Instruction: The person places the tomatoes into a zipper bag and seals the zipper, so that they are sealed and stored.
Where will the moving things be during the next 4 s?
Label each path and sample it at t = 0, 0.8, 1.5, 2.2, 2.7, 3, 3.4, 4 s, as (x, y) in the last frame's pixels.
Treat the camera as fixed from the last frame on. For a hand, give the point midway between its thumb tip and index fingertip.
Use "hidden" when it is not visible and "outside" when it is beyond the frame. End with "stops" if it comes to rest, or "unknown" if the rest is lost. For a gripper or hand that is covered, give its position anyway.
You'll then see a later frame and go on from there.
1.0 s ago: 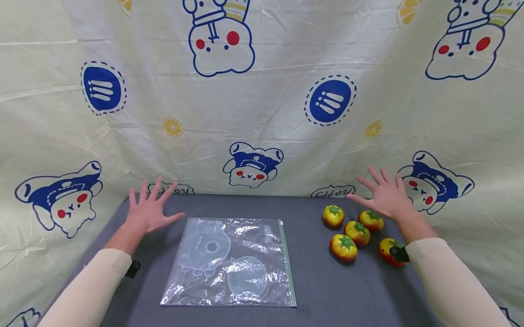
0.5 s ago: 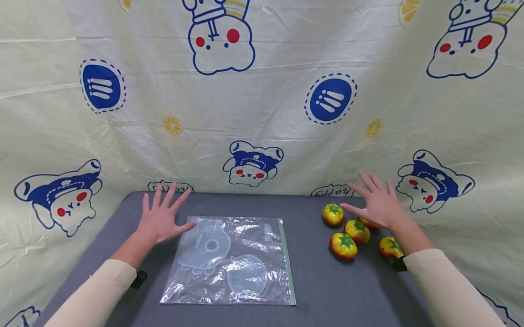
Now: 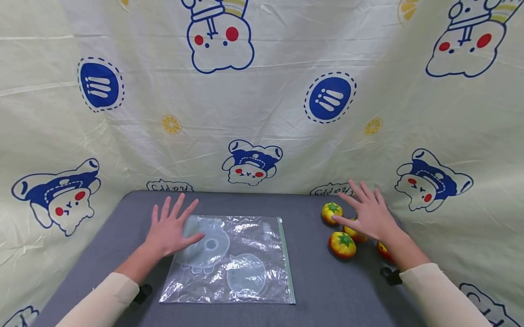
left hand: (211, 216) (227, 230) (241, 241) (257, 254) (266, 257) (267, 258) (264, 260) (261, 260)
right hand: (344, 205) (325, 228) (308, 239) (294, 246) (290, 248) (291, 248) stops

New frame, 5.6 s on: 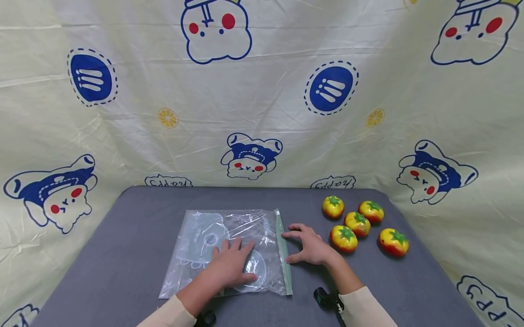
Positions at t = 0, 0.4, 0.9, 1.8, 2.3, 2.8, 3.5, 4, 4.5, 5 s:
left hand: (265, 257) (272, 259) (274, 258) (282, 247) (280, 243) (280, 252) (281, 253) unknown

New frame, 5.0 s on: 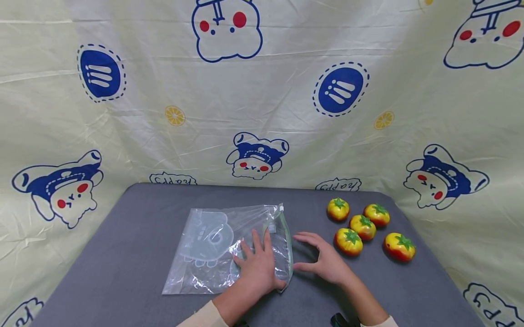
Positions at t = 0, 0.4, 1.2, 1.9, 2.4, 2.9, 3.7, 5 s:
right hand: (301, 249) (315, 249) (372, 244) (416, 240) (419, 241) (412, 241) (411, 242) (403, 240)

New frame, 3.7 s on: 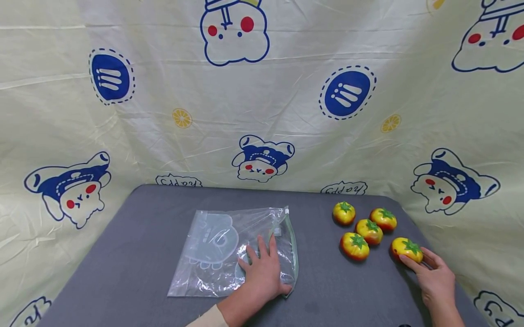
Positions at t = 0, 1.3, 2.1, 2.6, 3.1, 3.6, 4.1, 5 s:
yellow-red tomato: (406, 252) (399, 251) (392, 249) (380, 249) (363, 250) (347, 250) (336, 250) (313, 247)
right hand: (419, 247) (411, 245) (403, 242) (389, 244) (372, 245) (357, 247) (346, 247) (324, 245)

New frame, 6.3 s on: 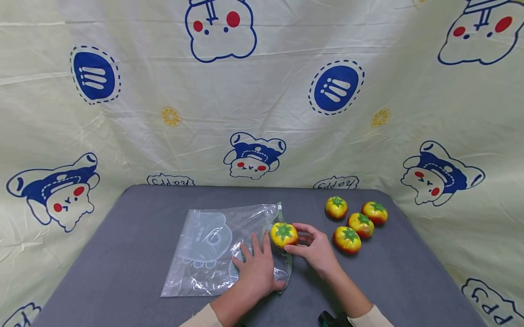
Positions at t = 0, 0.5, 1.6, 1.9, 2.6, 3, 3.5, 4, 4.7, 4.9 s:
yellow-red tomato: (283, 235) (279, 234) (273, 232) (272, 231) (267, 227) stops
right hand: (297, 233) (294, 231) (288, 231) (287, 230) (285, 228) (284, 228) (288, 230) (298, 231) (311, 234) (316, 235)

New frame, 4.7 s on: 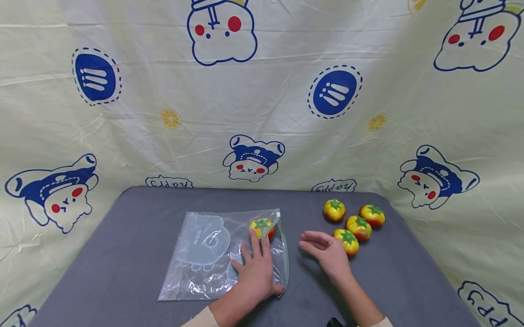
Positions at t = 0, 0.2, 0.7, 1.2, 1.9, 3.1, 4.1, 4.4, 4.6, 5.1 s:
right hand: (310, 236) (315, 237) (326, 239) (339, 241) (354, 239) (355, 239) (355, 240) (353, 240) stops

